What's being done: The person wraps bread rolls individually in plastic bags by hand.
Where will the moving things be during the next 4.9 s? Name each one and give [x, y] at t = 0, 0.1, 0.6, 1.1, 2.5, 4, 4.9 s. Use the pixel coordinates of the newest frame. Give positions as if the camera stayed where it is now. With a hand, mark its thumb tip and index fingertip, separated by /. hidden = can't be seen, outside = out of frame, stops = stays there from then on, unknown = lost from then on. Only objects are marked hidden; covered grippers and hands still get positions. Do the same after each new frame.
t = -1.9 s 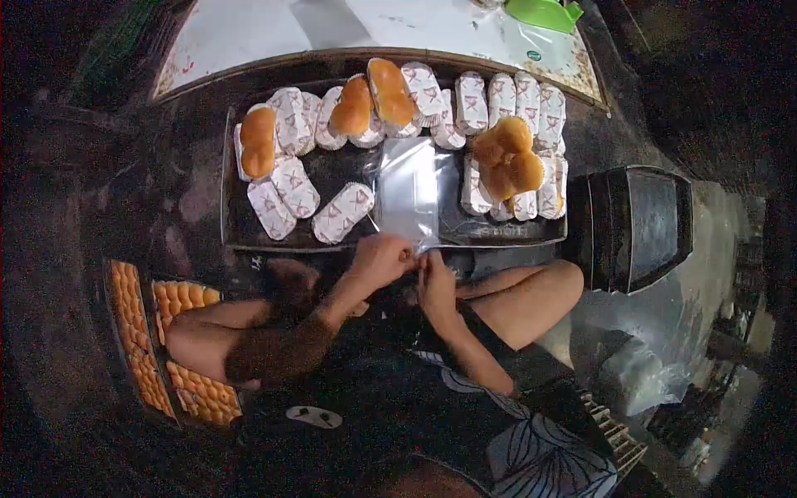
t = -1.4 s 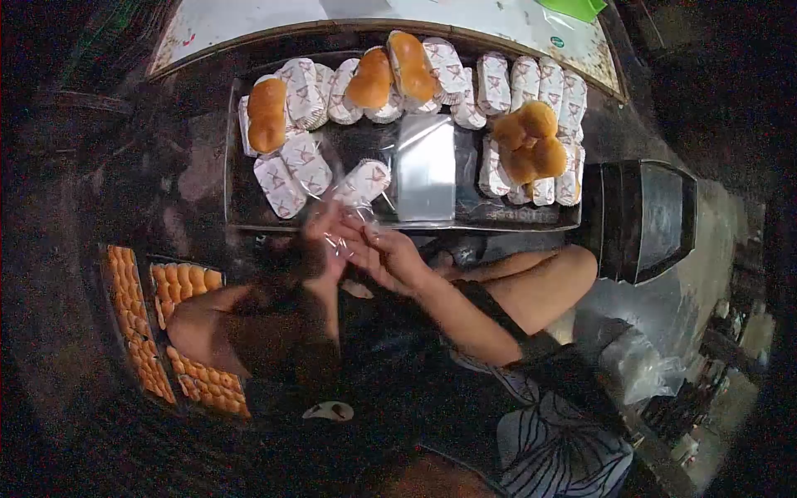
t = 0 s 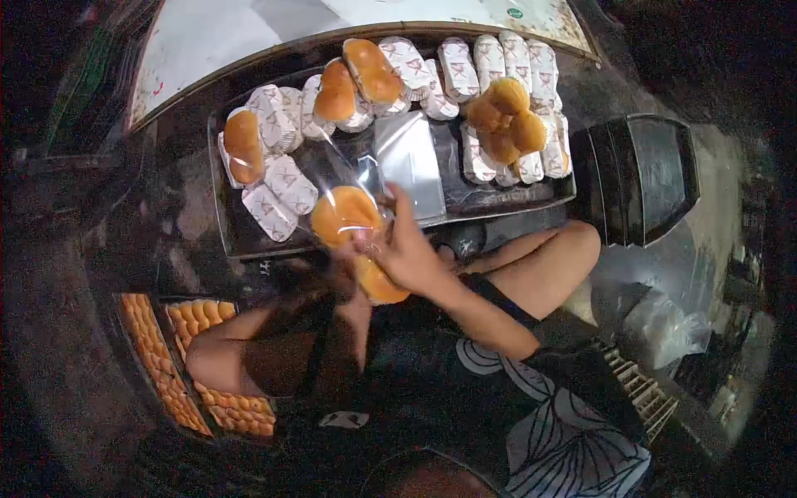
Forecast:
bread roll in paper liner: [359, 243] [337, 235] [411, 32] outside hidden hidden hidden
bread roll in paper liner: [372, 71] [372, 71] [372, 71] [372, 71] [306, 207] outside hidden
bread roll in paper liner: [406, 65] [406, 65] [406, 65] [406, 65] [406, 65] [398, 60] [410, 215]
clear plastic bag: [344, 199] [328, 226] [400, 37] outside hidden hidden hidden
clear plastic bag: hidden hidden hidden [409, 176] [304, 205] outside hidden
left hand: [321, 222]/[326, 192] [322, 220]/[332, 194] [434, 230]/[432, 213] [424, 220]/[421, 215] [282, 211]/[290, 185] [255, 174]/[265, 161] [265, 196]/[281, 170]
right hand: [359, 239]/[394, 191] [366, 270]/[391, 211] [374, 56]/[375, 34] [430, 228]/[428, 213] [360, 259]/[354, 223] [387, 75]/[392, 52] [402, 216]/[406, 194]

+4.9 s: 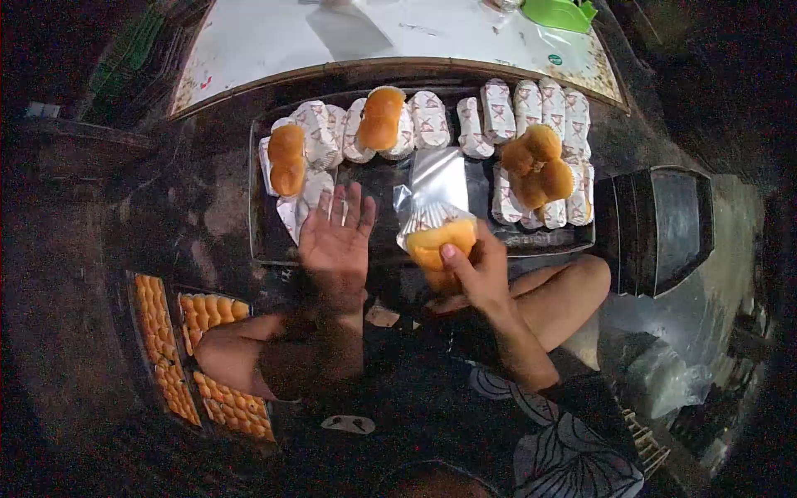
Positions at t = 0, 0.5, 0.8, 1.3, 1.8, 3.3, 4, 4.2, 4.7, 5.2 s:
bread roll in paper liner: [442, 249] [408, 261] [376, 264] [437, 187] outside hidden hidden hidden hidden hidden
bread roll in paper liner: [549, 162] [549, 162] [549, 162] [549, 162] [549, 162] [429, 265] [433, 286] [429, 263] [405, 262] [389, 229]
clear plastic bag: [339, 203] [387, 219] [371, 256] [437, 181] outside hidden hidden hidden hidden hidden
clear plastic bag: hidden hidden hidden hidden [446, 211] [341, 205] [352, 211] [344, 201] [370, 224] [393, 236]
left hand: [311, 212]/[328, 189] [379, 247]/[362, 211] [339, 246]/[367, 229] [448, 269]/[442, 248] [443, 263]/[441, 249] [321, 216]/[339, 198] [332, 217]/[341, 206] [330, 214]/[350, 206] [379, 253]/[399, 228] [411, 266]/[416, 257]
right hand: [437, 250]/[442, 230] [401, 248]/[431, 213] [397, 285]/[427, 240] [445, 171]/[446, 158] [448, 264]/[455, 261] [456, 277]/[437, 230] [443, 279]/[424, 260] [422, 273]/[437, 236] [393, 238]/[434, 199] [418, 247]/[421, 230]

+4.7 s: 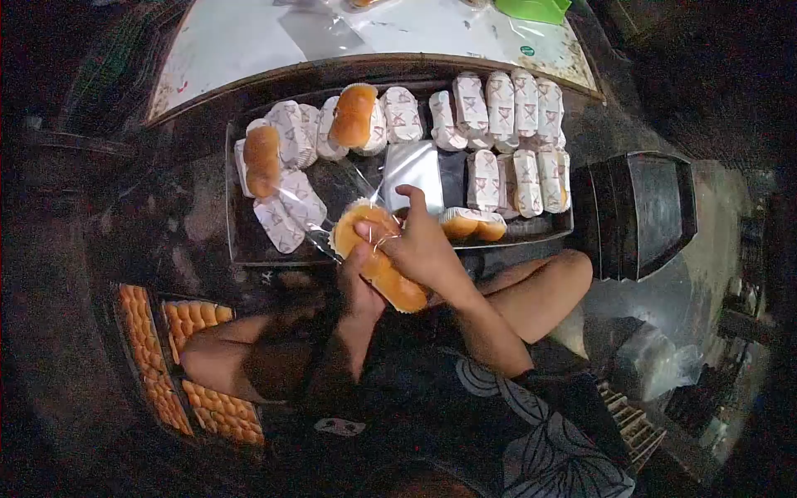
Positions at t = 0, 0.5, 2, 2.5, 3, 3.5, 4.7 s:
bread roll in paper liner: [379, 254] [361, 223] hidden hidden hidden hidden hidden
bread roll in paper liner: [473, 224] [473, 224] [473, 224] [462, 222] [395, 271] [351, 259] [377, 145]
clear plastic bag: [342, 218] [366, 229] hidden hidden hidden hidden hidden
clear plastic bag: hidden hidden [413, 235] [357, 233] [328, 222] [343, 251] [379, 141]
left hand: [352, 246]/[371, 220] [387, 258]/[392, 250] [410, 262]/[407, 254] [337, 222]/[344, 212] [351, 237]/[312, 207] [330, 252]/[356, 230] [392, 253]/[384, 237]
right hand: [365, 229]/[405, 190] [392, 239]/[395, 222] [412, 266]/[411, 277] [449, 237]/[456, 208] [380, 245]/[406, 197] [370, 273]/[393, 235] [388, 128]/[395, 109]

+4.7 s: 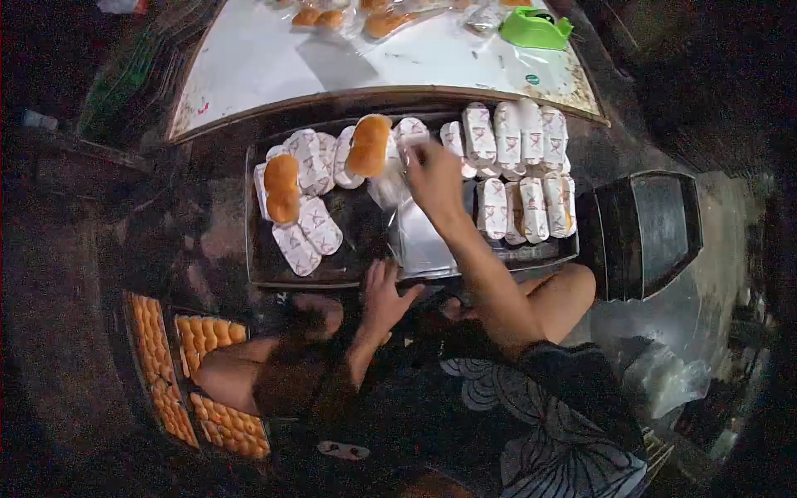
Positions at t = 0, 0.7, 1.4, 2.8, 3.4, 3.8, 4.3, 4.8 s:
bread roll in paper liner: [392, 177] [404, 25] [404, 25] hidden hidden hidden hidden hidden
bread roll in paper liner: [560, 205] [560, 205] [560, 205] [442, 277] [388, 287] [365, 256] [394, 22] hidden
clear plastic bag: [394, 172] [401, 28] [401, 28] hidden hidden hidden hidden hidden
clear plastic bag: hidden hidden [424, 237] [340, 229] [368, 246] [369, 260] [391, 25] hidden
left hand: [405, 277]/[398, 262] [409, 279]/[402, 265] [425, 261]/[418, 249] [329, 244]/[335, 224] [371, 282]/[384, 250] [387, 282]/[398, 268] [426, 229]/[411, 221] [426, 279]/[425, 258]
right hand: [403, 161]/[409, 143] [429, 292]/[444, 272] [443, 282]/[454, 279] [462, 252]/[441, 244] [392, 274]/[420, 237] [400, 271]/[400, 257] [469, 234]/[469, 217] [462, 260]/[475, 237]

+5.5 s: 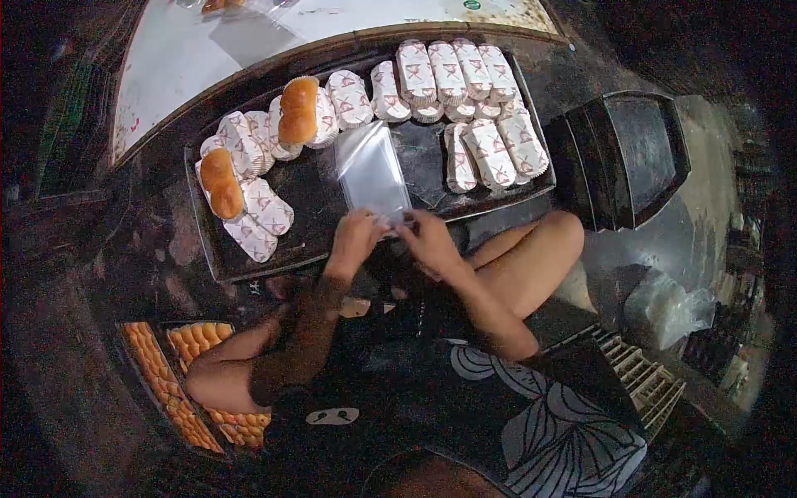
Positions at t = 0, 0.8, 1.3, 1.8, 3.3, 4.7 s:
bread roll in paper liner: [220, 183] [220, 183] [220, 183] [220, 183] [298, 253] hidden
stack of clear plastic bags: [374, 174] [342, 196] [358, 181] stops
clear plastic bag: hidden hidden [363, 190] [337, 202] [214, 256] hidden
left hand: [376, 226]/[372, 214] [333, 150]/[347, 121] [368, 245]/[359, 237] [350, 246]/[339, 230] [197, 276]/[207, 245] [407, 234]/[400, 220]
right hand: [398, 228]/[405, 214] [353, 187]/[356, 174] [390, 245]/[401, 233] [344, 193]/[334, 189] [326, 250]/[299, 211] [285, 140]/[284, 100]

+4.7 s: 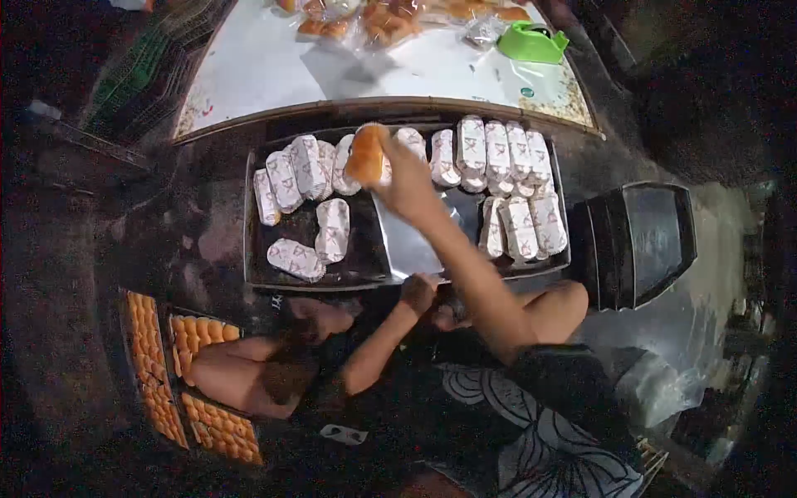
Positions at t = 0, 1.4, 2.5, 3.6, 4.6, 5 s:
bread roll in paper liner: [333, 230] [317, 271] [391, 177] [381, 35] hidden hidden
bread roll in paper liner: [367, 154] [367, 154] [367, 154] [370, 145] [355, 286] [340, 263]
clear plastic bag: [411, 249] [285, 259] [389, 178] [378, 40] hidden hidden
clear plastic bag: hidden hidden [407, 247] [294, 258] [296, 252] [326, 245]
left hand: [437, 285]/[433, 271] [268, 280]/[262, 253] [407, 287]/[402, 275] [266, 258]/[276, 248] [287, 264]/[270, 243] [330, 273]/[337, 245]
right hand: [373, 176]/[380, 144] [344, 275]/[340, 245] [380, 172]/[388, 161] [341, 163]/[360, 141] [366, 319]/[347, 293] [352, 306]/[340, 272]

